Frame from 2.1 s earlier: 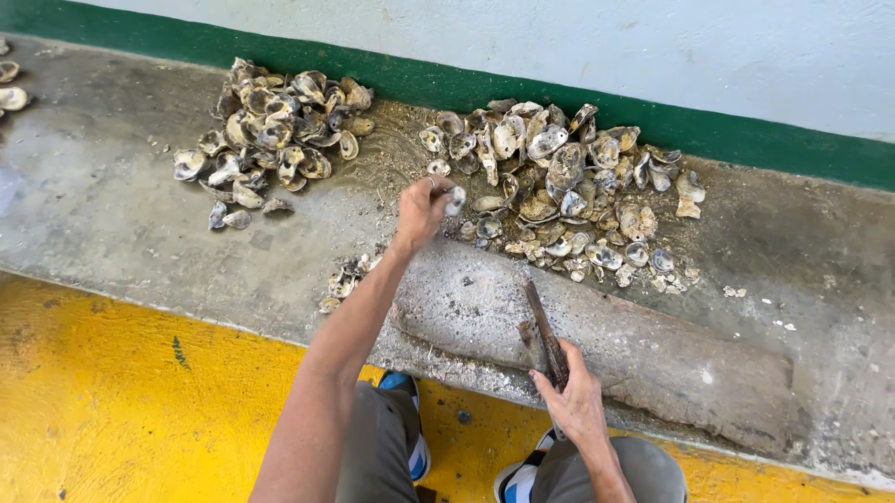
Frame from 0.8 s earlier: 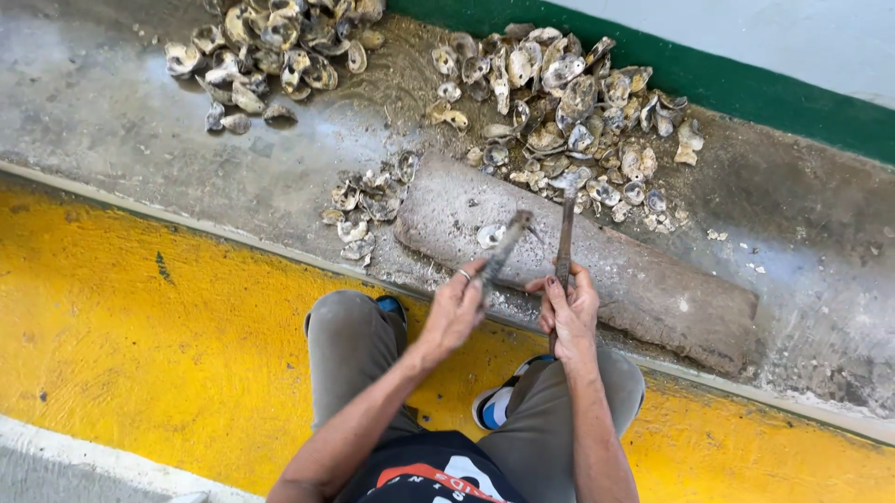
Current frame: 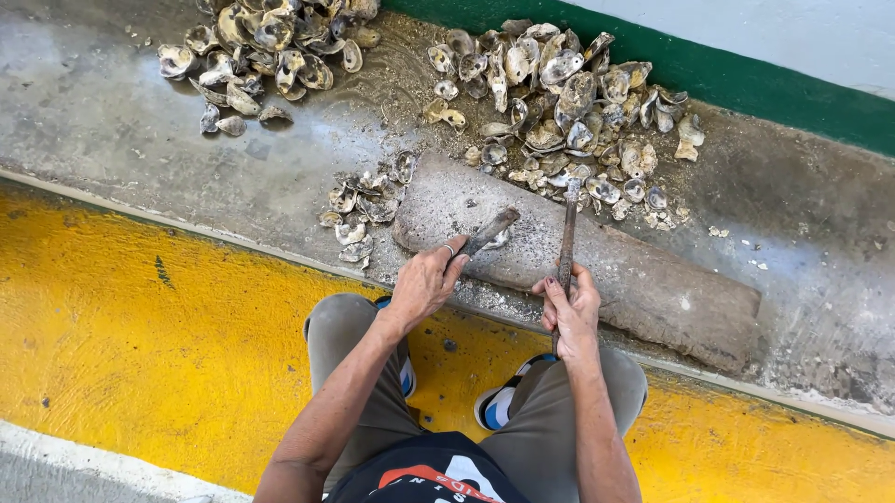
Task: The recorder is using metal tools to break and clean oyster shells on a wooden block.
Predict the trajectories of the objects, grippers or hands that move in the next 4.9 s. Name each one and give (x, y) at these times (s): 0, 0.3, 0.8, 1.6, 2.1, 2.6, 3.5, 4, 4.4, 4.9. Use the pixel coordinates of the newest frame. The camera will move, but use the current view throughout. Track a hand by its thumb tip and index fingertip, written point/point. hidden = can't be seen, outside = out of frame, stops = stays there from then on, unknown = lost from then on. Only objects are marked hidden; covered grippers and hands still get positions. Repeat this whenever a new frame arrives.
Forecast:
hammer with rusty brown handle: (566, 249) (560, 241) (564, 232) (580, 220) (550, 236) (544, 241) (555, 247) (555, 243) (575, 237) (622, 231)
grey metal punch tool: (482, 238) (492, 236) (495, 235) (493, 233) (501, 246) (514, 302) (517, 307) (516, 303) (549, 298) (591, 290)
white and grey oyster shell: (495, 239) (495, 239) (495, 239) (495, 239) (495, 239) (494, 246) (498, 242) (487, 227) (454, 208) (418, 163)
left hand: (465, 256)/(464, 236) (474, 255)/(473, 230) (476, 252)/(472, 232) (473, 249)/(469, 228) (490, 288)/(484, 247) (492, 252)/(481, 229) (500, 235)/(497, 215) (483, 228)/(481, 207) (448, 199)/(452, 189) (414, 152)/(415, 142)
right hand: (548, 279)/(558, 267) (551, 286)/(563, 259) (562, 290)/(581, 253) (579, 293)/(600, 251) (527, 281)/(541, 267) (512, 287)/(534, 266) (513, 304)/(544, 278) (511, 302)/(544, 271) (549, 289)/(568, 265) (597, 272)/(603, 265)

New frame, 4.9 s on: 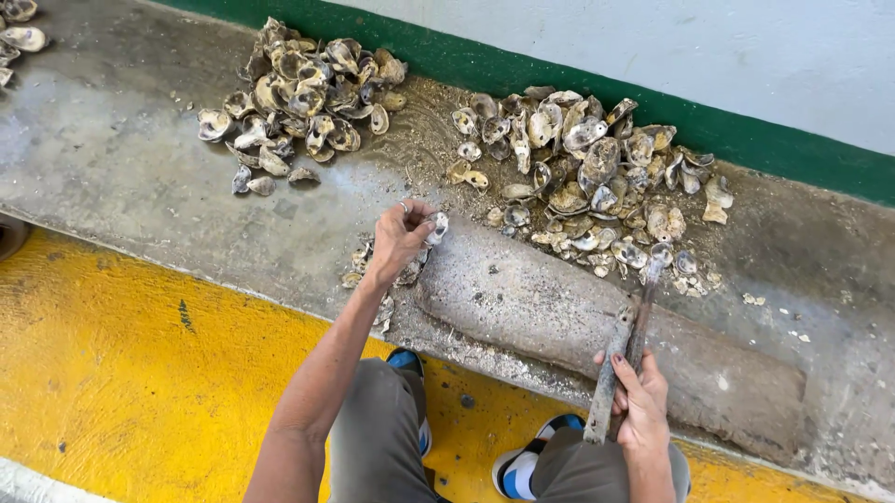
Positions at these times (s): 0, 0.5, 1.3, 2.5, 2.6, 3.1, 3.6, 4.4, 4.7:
hammer with rusty brown handle: (643, 314) (627, 322) (624, 311) (625, 305) (627, 302) (622, 298) (644, 313) (612, 304) (617, 304)
grey metal punch tool: (610, 374) (599, 372) (596, 368) (593, 357) (592, 355) (582, 334) (537, 308) stops
white and grey oyster shell: (435, 228) (361, 161) (320, 123) stops
small cream oyster shell: (468, 151) (468, 151) (468, 151) (542, 301) (539, 299) (557, 311) stops
left hand: (432, 223)/(432, 213) (352, 150)/(358, 146) (463, 126)/(467, 97) (546, 286)/(547, 282) (540, 281)/(547, 277) (575, 373)/(571, 328) (518, 322)/(519, 302) stops
right hand: (617, 356)/(623, 348) (606, 355)/(616, 345) (602, 351)/(612, 339) (595, 345)/(612, 330) (594, 345)/(614, 328) (591, 339)/(608, 324) (619, 337)/(627, 327) (602, 345)/(612, 324) (610, 363)/(632, 332)

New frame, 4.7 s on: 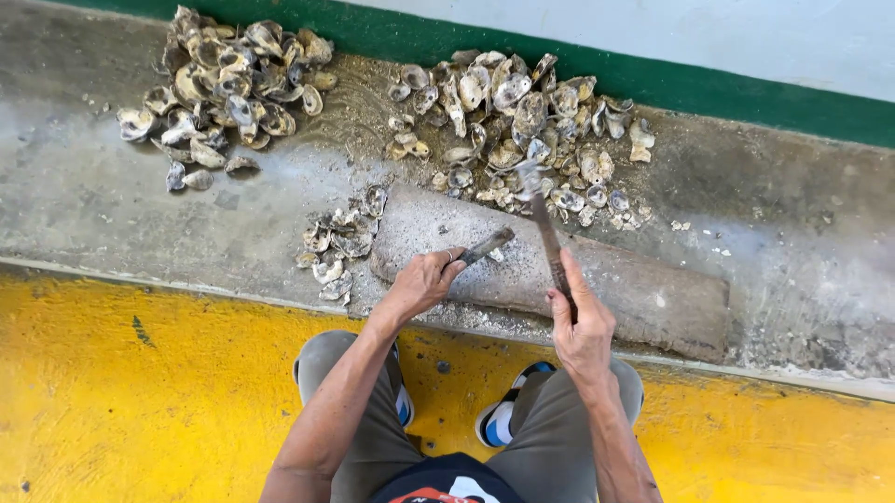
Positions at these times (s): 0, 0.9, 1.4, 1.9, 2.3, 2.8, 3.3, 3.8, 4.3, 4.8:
hammer with rusty brown handle: (547, 235) (543, 228) (547, 236) (549, 260) (543, 242) (548, 243) (510, 246) (505, 263) (553, 234) (516, 245)
grey metal punch tool: (480, 250) (480, 251) (480, 252) (482, 276) (479, 297) (491, 322) (450, 259) (392, 204) (332, 101) (414, 115)
small cream oyster shell: (495, 254) (495, 254) (495, 254) (495, 254) (514, 273) (518, 284) (487, 293) (414, 242) hidden hidden
left hand: (463, 264)/(463, 253) (462, 262)/(464, 253) (465, 264)/(465, 261) (462, 299)/(470, 285) (468, 319)/(481, 308) (483, 345)/(485, 316) (475, 293)/(458, 283) (403, 233)/(405, 233) (350, 116)/(351, 124) (401, 153)/(424, 142)
right hand: (549, 291)/(562, 257) (548, 293)/(559, 255) (548, 295)/(559, 258) (526, 283)/(526, 278) (514, 278)/(521, 266) (517, 288)/(527, 276) (486, 297)/(495, 283) (494, 303)/(497, 292) (542, 281)/(546, 268) (528, 284)/(535, 260)

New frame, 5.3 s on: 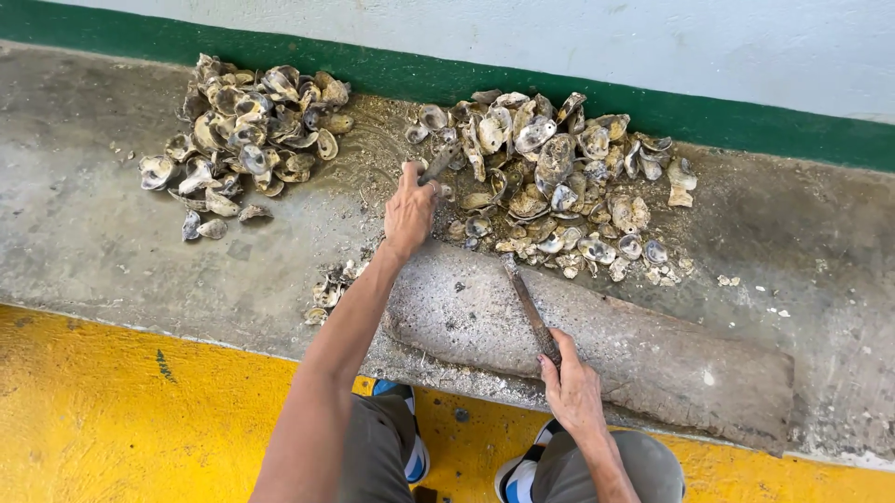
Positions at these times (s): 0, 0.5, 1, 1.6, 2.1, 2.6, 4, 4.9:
hammer with rusty brown handle: (531, 312) (543, 305) (548, 303) (546, 304) (547, 309) (585, 326) (563, 331) (591, 320)
grey metal punch tool: (432, 169) (498, 281) (483, 313) (492, 324) (496, 318) (502, 317) (502, 310) (503, 306)
yellowish oyster shell with hole: (442, 191) (500, 309) (503, 317) stops
left hand: (433, 197)/(437, 194) (494, 319)/(495, 307) (470, 339)/(467, 296) (481, 339)/(484, 317) (489, 334)/(490, 315) (490, 326)/(493, 314) (493, 319)/(494, 309) (494, 316)/(493, 301)
right hand: (544, 357)/(553, 329) (551, 346)/(560, 322) (556, 349)/(565, 324) (555, 349)/(562, 326) (554, 353)/(563, 327) (582, 392)/(599, 357) (563, 389)/(572, 357) (581, 383)/(600, 348)

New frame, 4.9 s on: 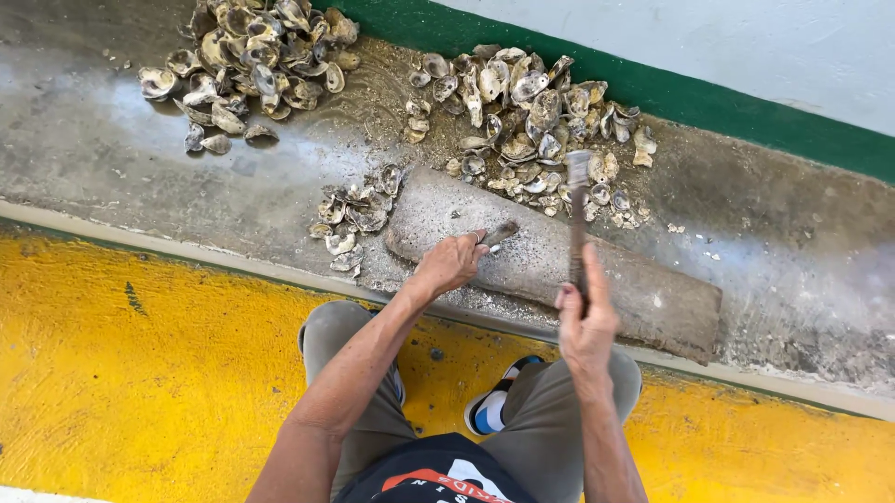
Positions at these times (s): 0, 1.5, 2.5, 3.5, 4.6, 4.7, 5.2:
hammer with rusty brown handle: (578, 231) (523, 270) (524, 249) (538, 240) (576, 198) (568, 200) (535, 219)
grey metal punch tool: (492, 238) (507, 266) (508, 256) (493, 224) (496, 218) stops
yellowish oyster shell with hole: (492, 247) (492, 247) (491, 214) (499, 222) stops
left hand: (485, 243)/(481, 236) (511, 276)/(499, 257) (489, 213)/(490, 201) (482, 240)/(483, 236) (479, 232)/(476, 229) stops
right hand: (565, 286)/(585, 251) (502, 308)/(521, 288) (504, 277)/(516, 263) (531, 286)/(540, 262) (572, 263)/(587, 224) (560, 261)/(575, 225) (552, 264)/(565, 229)

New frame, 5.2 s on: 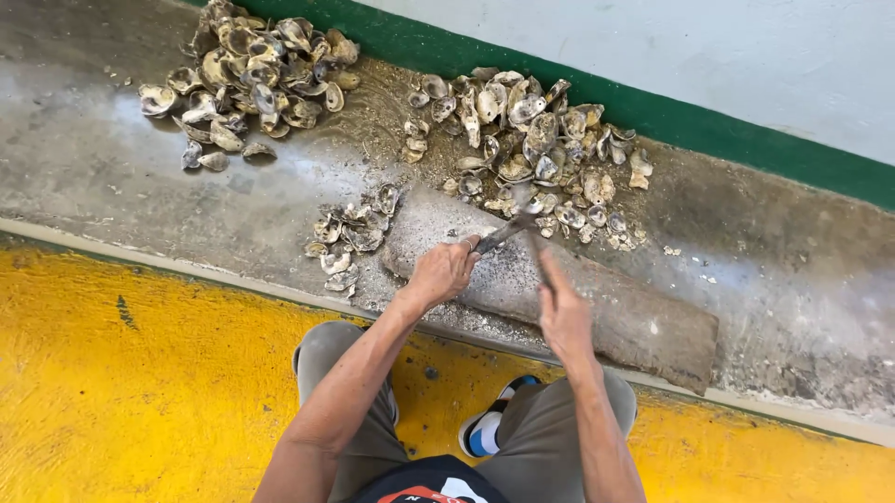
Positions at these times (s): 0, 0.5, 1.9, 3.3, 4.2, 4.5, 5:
hammer with rusty brown handle: (533, 240) (536, 245) (544, 239) (551, 242) (569, 231) (546, 235) (528, 239)
grey metal punch tool: (498, 236) (522, 276) (526, 294) (531, 292) (543, 284) (534, 290) (521, 294)
small brownish oyster shell: (415, 127) (415, 127) (415, 127) (420, 115) (502, 222) (503, 248) (505, 243)
left hand: (477, 252)/(474, 245) (522, 312)/(508, 271) (494, 239)/(486, 235) (427, 131)/(423, 106) (496, 238)/(495, 217) (491, 257)/(496, 241) (494, 256)/(502, 231)
right hand: (550, 285)/(562, 250) (521, 282)/(536, 266) (522, 283)/(546, 260) (528, 281)/(550, 262) (543, 278)/(563, 257) (532, 282)/(545, 260) (516, 287)/(533, 261)

